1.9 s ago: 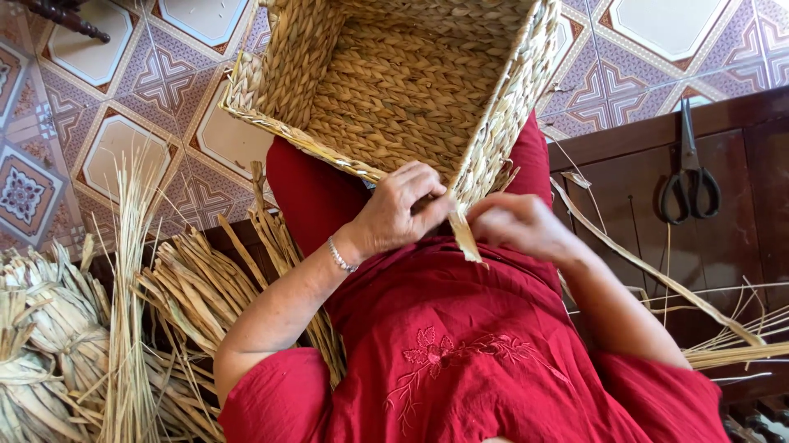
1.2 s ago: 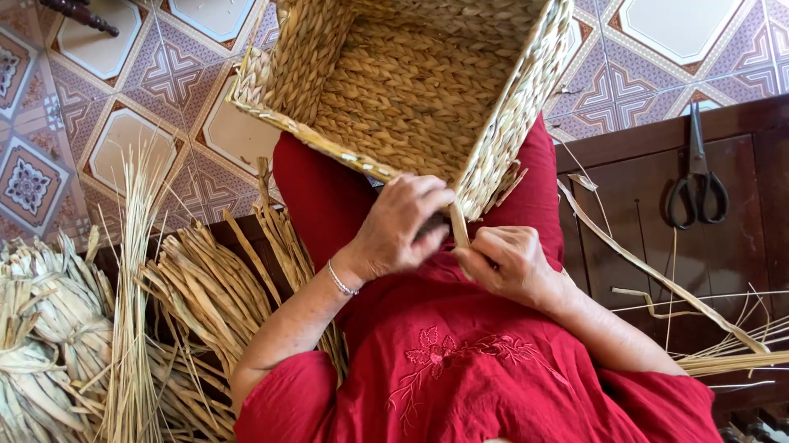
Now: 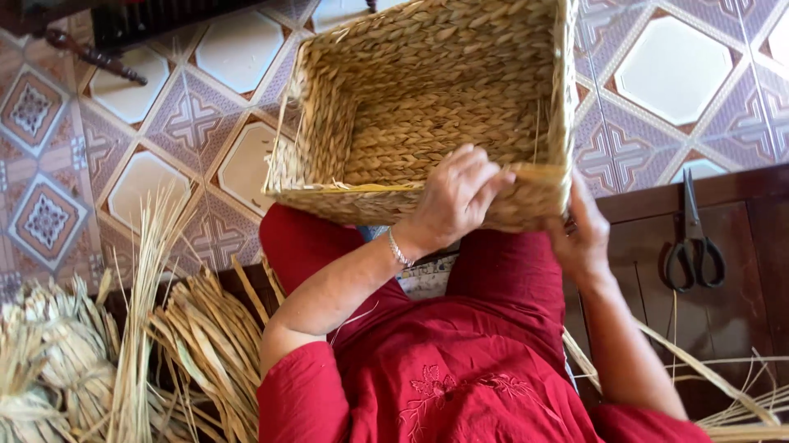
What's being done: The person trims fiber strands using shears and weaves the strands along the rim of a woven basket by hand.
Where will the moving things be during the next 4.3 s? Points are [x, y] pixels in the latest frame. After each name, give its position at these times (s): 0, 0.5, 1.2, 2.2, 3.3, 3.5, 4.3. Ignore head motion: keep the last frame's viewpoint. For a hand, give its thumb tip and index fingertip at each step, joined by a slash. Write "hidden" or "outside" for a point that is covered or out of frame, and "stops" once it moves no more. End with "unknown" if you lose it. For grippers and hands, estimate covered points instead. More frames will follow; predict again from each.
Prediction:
woven rectangular basket: [425, 121] [421, 137] [482, 129] [502, 118] [501, 117] [499, 118] [518, 111]
left hand: [512, 179]/[498, 179] [531, 125]/[532, 135] [567, 98]/[568, 93] [604, 92]/[622, 84] [607, 113]/[605, 120] [612, 119]/[612, 122] [615, 133]/[647, 98]
right hand: [551, 213]/[571, 166] [567, 174]/[576, 131] [594, 127]/[609, 115] [611, 122]/[628, 116] [617, 130]/[646, 117] [616, 130]/[631, 126] [637, 169]/[650, 168]

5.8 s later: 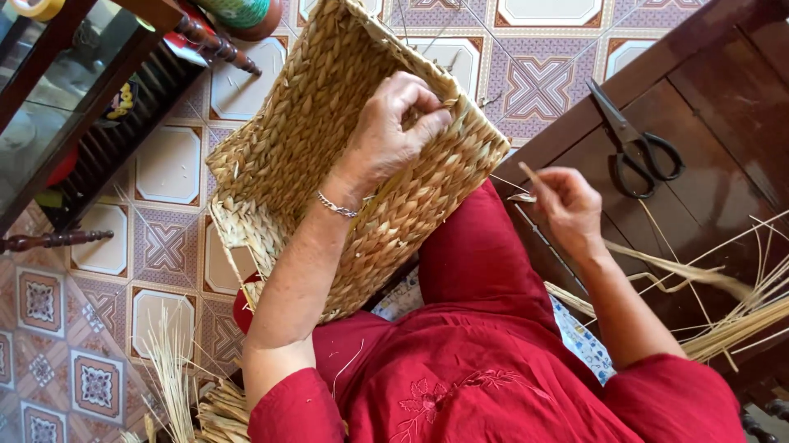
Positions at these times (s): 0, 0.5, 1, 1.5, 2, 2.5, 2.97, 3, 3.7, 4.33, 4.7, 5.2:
long flat fiber strand: [635, 255] [564, 194] [563, 198] [567, 191] [564, 184] [568, 203] [549, 187] [550, 188] [489, 155] [442, 211] [409, 192] [186, 84]
left hand: [447, 116]/[436, 114] [443, 118]/[441, 105] [444, 121]/[446, 105] [436, 108]/[442, 100] [406, 103]/[409, 105] [421, 116]/[411, 73] [436, 101]/[440, 100] [438, 105]/[442, 104] [448, 117]/[438, 121] [428, 113]/[434, 110] [362, 84]/[398, 92] [171, 72]/[169, 59]
right hand: [539, 186]/[541, 183] [462, 119]/[470, 124] [463, 106]/[471, 118] [454, 111]/[465, 121] [460, 121]/[472, 125] [453, 104]/[470, 79] [454, 93]/[468, 90] [454, 93]/[468, 90] [491, 160]/[510, 164] [443, 156]/[454, 148] [441, 118]/[454, 107] [450, 118]/[461, 110]

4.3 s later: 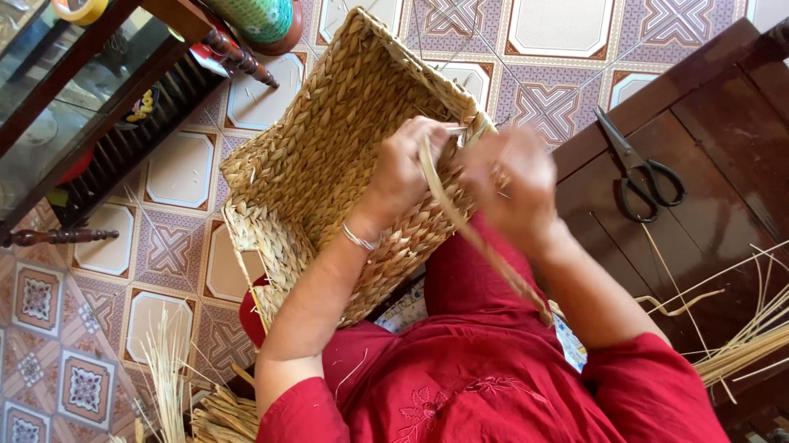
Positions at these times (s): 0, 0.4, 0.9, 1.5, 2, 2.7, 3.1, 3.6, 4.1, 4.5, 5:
long flat fiber strand: [459, 221] [429, 203] [233, 93] [211, 94] [219, 112] [271, 130] [266, 64] [271, 107] [289, 35] outside outside
left hand: [448, 129]/[454, 128] [388, 99]/[420, 108] [209, 79]/[208, 67] [127, 100]/[104, 71] [276, 80]/[300, 89] [449, 120]/[456, 107] [445, 111]/[451, 111] [448, 117]/[455, 106] [455, 128]/[460, 115] [453, 116]/[458, 117] [455, 122]/[458, 111]
right hand: [462, 170]/[472, 163] [459, 135]/[473, 125] [468, 135]/[479, 128] [475, 135]/[467, 130] [466, 133]/[476, 128] [470, 133]/[482, 127] [471, 132]/[473, 127] [469, 132]/[478, 124] [475, 129]/[487, 122] [479, 132]/[486, 124] [471, 135]/[476, 125]

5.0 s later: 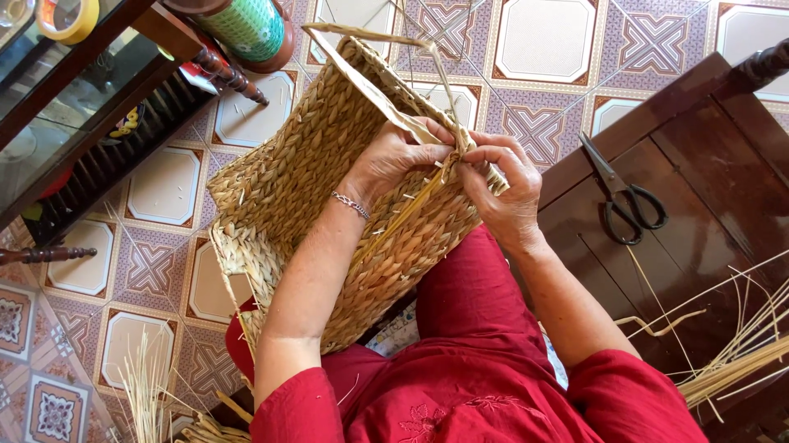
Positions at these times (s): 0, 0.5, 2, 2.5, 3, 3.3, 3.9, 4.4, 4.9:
long flat fiber strand: [311, 28] [326, 8] [523, 253] [532, 268] [479, 215] [468, 224] [362, 222] [216, 101] [197, 116]
left hand: [446, 151]/[449, 140] [455, 146]/[456, 137] [453, 166]/[457, 155] [459, 154]/[454, 155] [459, 168]/[452, 159] [454, 197]/[454, 141] [355, 121]/[372, 133] [164, 89]/[95, 77] [90, 81]/[80, 74]
right hand: [462, 166]/[468, 156] [462, 165]/[469, 161] [581, 341]/[587, 337] [490, 197]/[485, 188] [477, 222]/[493, 237] [462, 239]/[477, 248] [450, 153]/[459, 124] [446, 177]/[469, 117] [456, 180]/[465, 119]

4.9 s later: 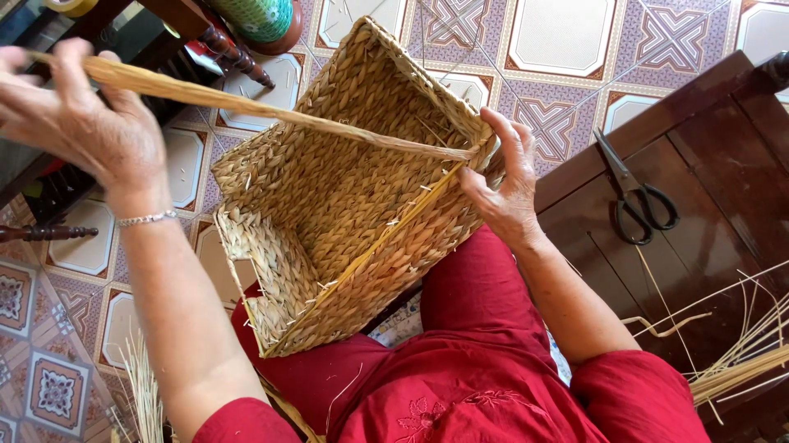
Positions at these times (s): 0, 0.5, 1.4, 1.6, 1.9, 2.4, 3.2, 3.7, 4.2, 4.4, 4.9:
long flat fiber strand: [210, 97] [308, 38] [349, 14] [336, 15] [350, 9] [462, 184] [506, 254] [509, 269] [521, 264] [507, 283] [430, 180]
left hand: [101, 55]/[91, 47] [436, 160]/[429, 142] [449, 161]/[458, 136] [448, 162]/[454, 146] [445, 161]/[460, 154] [452, 152]/[461, 148] [470, 162]/[470, 157] [459, 170]/[458, 162] [455, 185]/[460, 161] [475, 183]/[457, 164] [410, 133]/[428, 133]
right hand: [472, 174]/[485, 111] [461, 172]/[494, 125] [469, 175]/[474, 165] [468, 177]/[473, 162] [464, 178]/[466, 172] [492, 241]/[491, 244] [571, 350]/[558, 342] [479, 219]/[478, 214] [502, 235]/[502, 247] [493, 246]/[496, 259] [467, 166]/[474, 123]

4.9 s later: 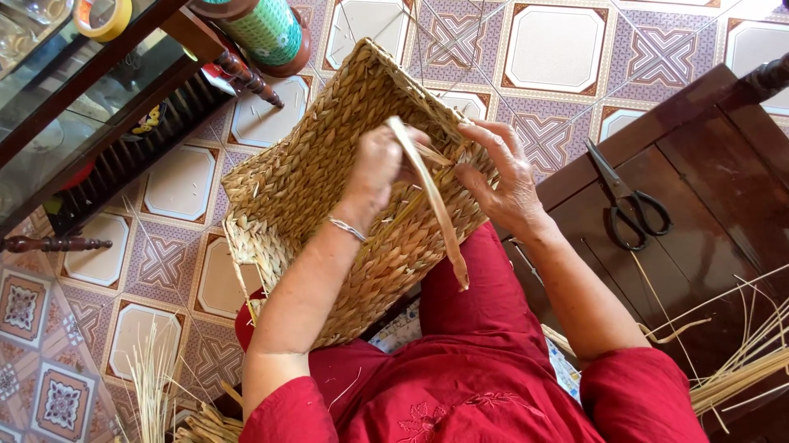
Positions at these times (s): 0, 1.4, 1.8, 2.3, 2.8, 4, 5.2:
long flat fiber strand: [425, 185] [312, 79] [334, 55] [340, 36] [349, 34] [493, 250] [432, 263]
left hand: [406, 141]/[422, 140] [374, 116]/[385, 128] [441, 165]/[437, 149] [435, 161]/[444, 146] [436, 161]/[448, 140] [444, 166]/[444, 165] [435, 177]/[427, 153]
right hand: [457, 169]/[462, 128] [460, 176]/[465, 126] [460, 176]/[466, 124] [456, 177]/[463, 170] [452, 179]/[460, 168] [544, 336]/[546, 319] [432, 232]/[443, 237]

